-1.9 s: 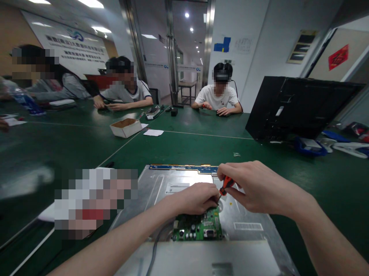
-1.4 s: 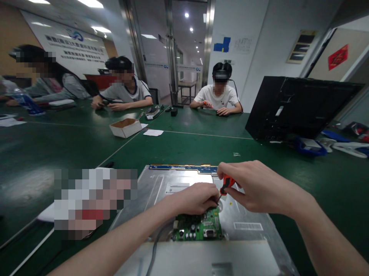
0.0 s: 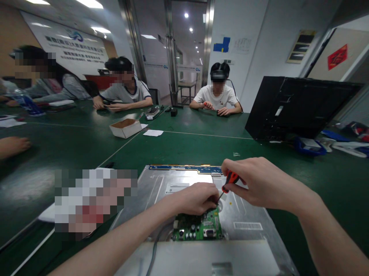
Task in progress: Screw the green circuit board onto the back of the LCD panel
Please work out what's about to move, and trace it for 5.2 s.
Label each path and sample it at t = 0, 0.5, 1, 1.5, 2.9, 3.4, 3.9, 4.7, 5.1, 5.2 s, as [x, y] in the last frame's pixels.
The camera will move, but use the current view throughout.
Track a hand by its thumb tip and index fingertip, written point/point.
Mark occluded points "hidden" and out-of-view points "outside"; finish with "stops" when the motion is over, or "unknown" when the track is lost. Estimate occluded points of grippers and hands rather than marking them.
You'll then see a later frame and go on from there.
orange and black screwdriver: [229, 183] [238, 175] [240, 175] [250, 178] [268, 206] [259, 233] [254, 227] [244, 226] stops
left hand: [212, 208]/[216, 206] [191, 172]/[192, 173] [186, 189]/[188, 192] [214, 229]/[218, 232] [219, 238]/[222, 241] [218, 237]/[222, 241] [220, 239]/[222, 240] stops
right hand: [229, 185]/[230, 182] [240, 177]/[240, 173] [242, 177]/[241, 173] [245, 180]/[248, 172] [272, 206]/[269, 196] [262, 247]/[255, 225] [255, 236]/[250, 218] [246, 235]/[251, 213] [243, 229]/[251, 212] [242, 230]/[250, 213]

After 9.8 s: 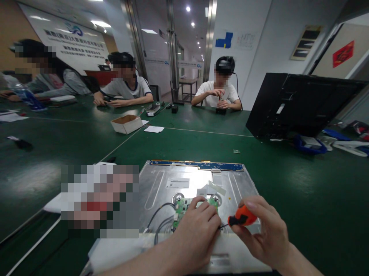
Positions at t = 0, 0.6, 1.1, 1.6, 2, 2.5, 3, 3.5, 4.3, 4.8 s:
right hand: [241, 221]/[246, 204] [244, 225]/[245, 204] [244, 225]/[244, 204] [246, 226]/[244, 204] [244, 224]/[244, 201] [241, 221]/[240, 202] [243, 231]/[240, 206] [244, 231]/[240, 206] [243, 225]/[237, 209] [245, 227]/[243, 209]

